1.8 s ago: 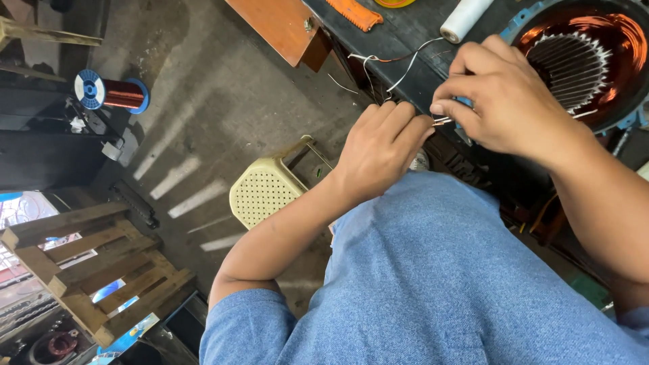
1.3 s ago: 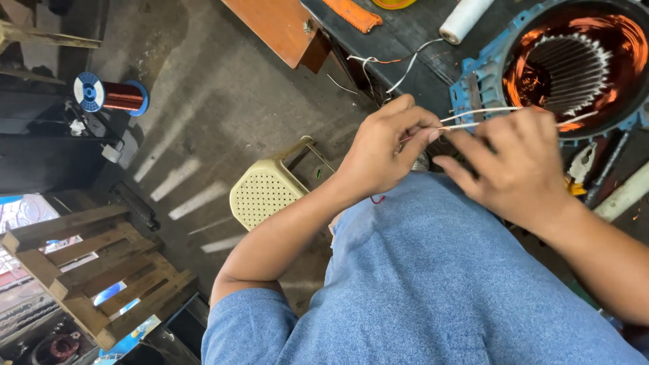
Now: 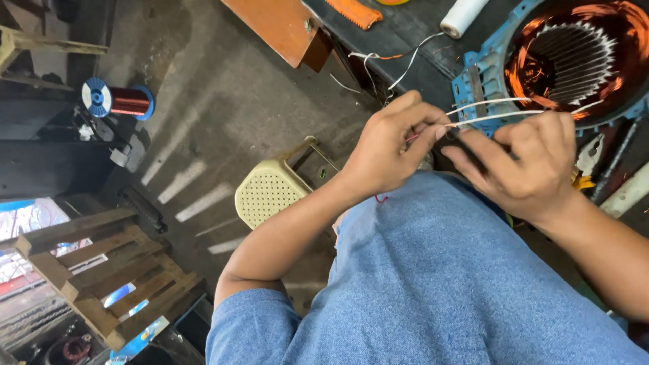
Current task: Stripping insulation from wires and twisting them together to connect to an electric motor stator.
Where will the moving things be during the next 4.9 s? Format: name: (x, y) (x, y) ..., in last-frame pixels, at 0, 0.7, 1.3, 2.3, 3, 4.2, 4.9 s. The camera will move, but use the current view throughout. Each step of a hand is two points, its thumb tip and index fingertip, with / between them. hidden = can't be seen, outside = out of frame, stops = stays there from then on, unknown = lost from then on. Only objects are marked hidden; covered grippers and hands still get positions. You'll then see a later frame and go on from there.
long white lead wire with red end: (469, 122) (457, 128) (448, 116) (447, 113) (455, 117) (457, 126) (451, 122)
left hand: (442, 128)/(446, 129) (446, 129)/(449, 131) (436, 118)/(437, 108) (429, 108)/(432, 108) (442, 115)/(446, 115) (444, 124)/(448, 124) (439, 122)/(445, 123)
right hand: (443, 151)/(465, 132) (467, 122)/(484, 111) (447, 107)/(446, 101) (444, 104)/(448, 102) (468, 114)/(472, 114) (464, 104)/(475, 107) (461, 106)/(486, 116)

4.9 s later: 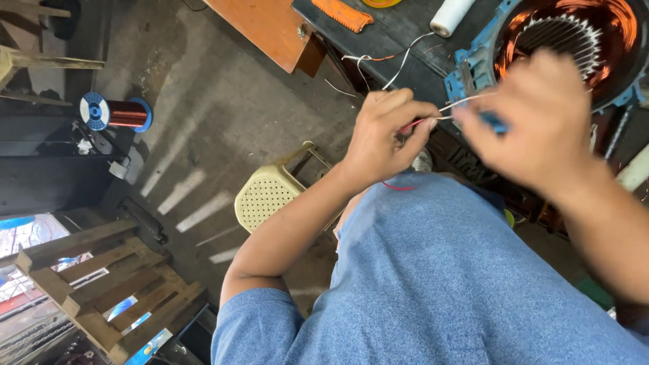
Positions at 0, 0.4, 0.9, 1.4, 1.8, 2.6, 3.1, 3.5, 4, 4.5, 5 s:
long white lead wire with red end: (444, 119) (446, 128) (439, 123) (461, 121) (445, 132) (438, 132) (442, 134) (443, 129) (440, 131) (441, 129) (433, 128)
left hand: (432, 118)/(438, 120) (436, 126)/(442, 127) (430, 123)/(435, 112) (429, 124)/(432, 130) (430, 129)/(437, 133) (434, 133)/(433, 134) (429, 135)/(431, 132) (429, 128)/(434, 132) (432, 134)/(437, 128) (429, 127)/(430, 126) (425, 129)/(425, 129)
right hand: (453, 103)/(478, 111) (455, 119)/(465, 118) (434, 111)/(439, 113) (429, 143)/(444, 128) (444, 108)/(453, 111) (438, 133)/(444, 122) (460, 139)/(442, 136) (438, 149)/(442, 138) (444, 120)/(445, 123) (444, 103)/(444, 102) (436, 128)/(437, 121)

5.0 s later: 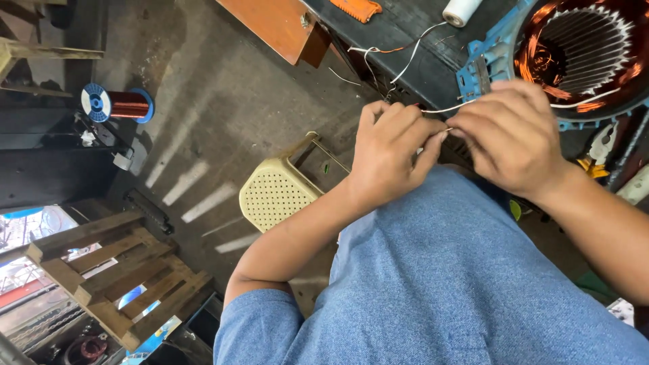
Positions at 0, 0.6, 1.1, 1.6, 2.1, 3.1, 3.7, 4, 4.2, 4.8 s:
long white lead wire with red end: (449, 129) (456, 131) (457, 131) (459, 133) (455, 135) (459, 137) (456, 136) (464, 136) (461, 138) (464, 142)
left hand: (442, 131)/(441, 131) (446, 132)/(451, 134) (447, 132)/(452, 132) (444, 133)/(447, 132) (448, 132)/(449, 134) (448, 137)/(452, 140) (449, 138)/(453, 141) (451, 136)/(455, 138) (454, 138)/(457, 141) (459, 144)/(460, 143)
right hand: (453, 129)/(454, 121) (454, 132)/(466, 124) (466, 117)/(463, 120) (473, 135)/(481, 124) (457, 138)/(461, 141) (461, 123)/(469, 141) (458, 135)/(466, 131) (468, 141)/(469, 135) (458, 144)/(469, 130) (469, 140)/(471, 142)

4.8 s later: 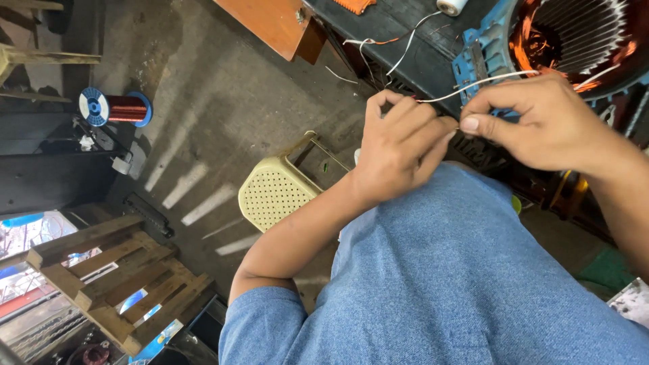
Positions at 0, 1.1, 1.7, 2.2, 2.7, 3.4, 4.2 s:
long white lead wire with red end: (458, 127) (465, 125) (480, 131) (528, 135) (503, 132) (495, 118) (495, 117)
left hand: (452, 127)/(454, 126) (457, 125)/(460, 124) (457, 130)/(461, 125) (470, 169)/(472, 171) (451, 163)/(448, 173) (403, 139)/(409, 110) (427, 105)/(429, 104)
right hand: (464, 125)/(465, 128) (469, 124)/(476, 121) (499, 119)/(488, 101) (576, 181)/(609, 174) (551, 178)/(600, 161) (475, 148)/(482, 121) (456, 151)/(462, 120)

